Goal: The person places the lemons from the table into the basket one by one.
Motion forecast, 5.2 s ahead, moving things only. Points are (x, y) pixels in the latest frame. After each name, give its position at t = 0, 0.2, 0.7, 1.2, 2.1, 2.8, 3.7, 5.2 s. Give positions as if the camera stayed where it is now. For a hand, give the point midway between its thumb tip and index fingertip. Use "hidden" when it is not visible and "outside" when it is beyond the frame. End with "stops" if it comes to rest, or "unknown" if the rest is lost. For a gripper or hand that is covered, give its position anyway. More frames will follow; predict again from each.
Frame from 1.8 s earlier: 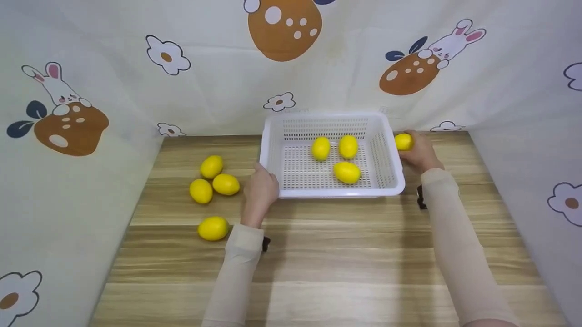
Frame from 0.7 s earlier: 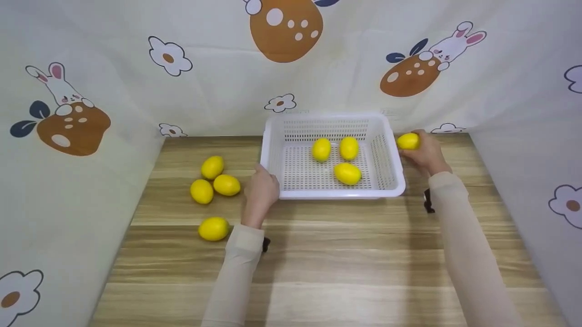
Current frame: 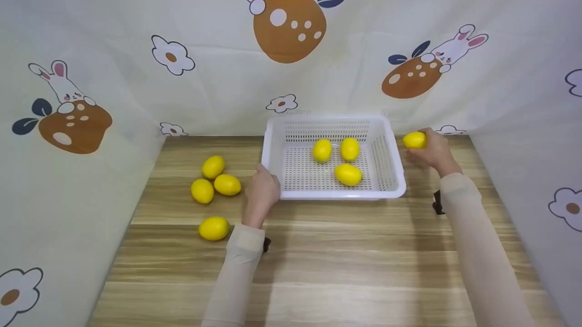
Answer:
yellow lemon: (416, 140) (417, 140) (418, 138) (417, 137) (412, 131) (405, 129) (397, 127) (374, 128)
right hand: (410, 144) (411, 144) (412, 142) (411, 141) (405, 135) (397, 133) (389, 131) (367, 134)

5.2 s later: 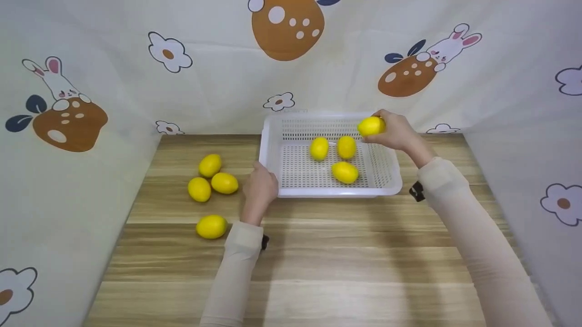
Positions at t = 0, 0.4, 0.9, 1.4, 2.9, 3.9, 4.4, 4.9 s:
yellow lemon: (371, 126) (366, 128) (360, 131) (314, 168) stops
right hand: (364, 132) (360, 134) (353, 136) (350, 135) (371, 144) (386, 161) (387, 171) (388, 173)

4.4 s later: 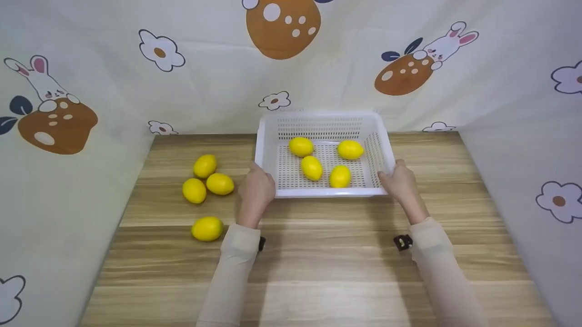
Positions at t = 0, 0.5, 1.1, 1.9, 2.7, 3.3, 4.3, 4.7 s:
left hand: (255, 172) (255, 170) (257, 172) (253, 192) (224, 205) (212, 216) (212, 225) (213, 224)

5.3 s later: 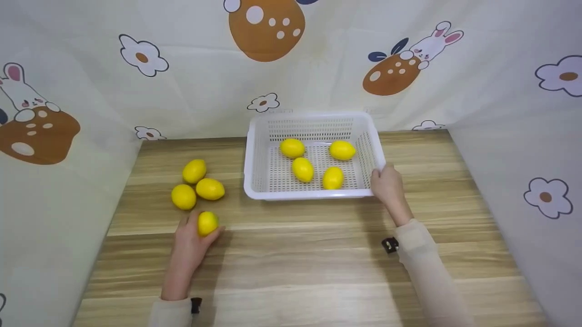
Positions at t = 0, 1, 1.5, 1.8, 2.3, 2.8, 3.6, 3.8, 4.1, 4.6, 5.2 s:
yellow lemon: (206, 223) (213, 215) (217, 210) (220, 207) (228, 194) (236, 181) (248, 171) (251, 169) (255, 164) (263, 158) (270, 151)
left hand: (209, 222) (215, 213) (219, 209) (222, 206) (233, 195) (240, 183) (253, 173) (255, 171) (260, 167) (268, 161) (273, 154)

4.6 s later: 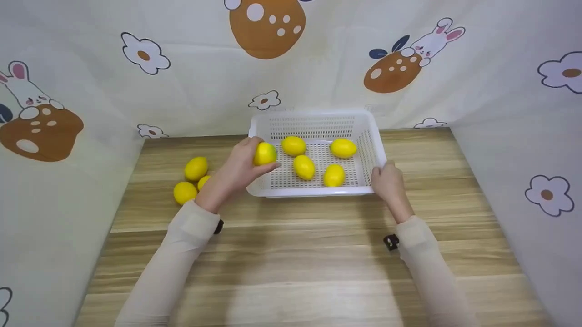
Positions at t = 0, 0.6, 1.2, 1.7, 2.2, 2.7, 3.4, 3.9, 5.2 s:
yellow lemon: (264, 154) (270, 148) (274, 143) (275, 143) (309, 181) stops
left hand: (269, 158) (274, 151) (277, 149) (278, 148) (278, 146) (274, 150) (266, 157) (258, 163) (233, 172)

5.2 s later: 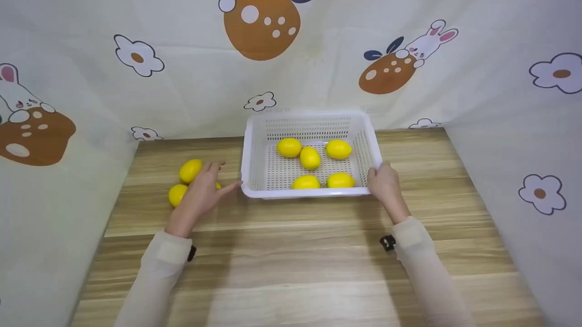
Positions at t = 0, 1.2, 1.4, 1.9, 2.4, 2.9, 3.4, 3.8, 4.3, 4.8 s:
yellow lemon: (208, 189) (208, 189) (210, 187) (218, 188) (221, 188) stops
left hand: (229, 174) (214, 182) (214, 183) (218, 190) (223, 190) (224, 188) stops

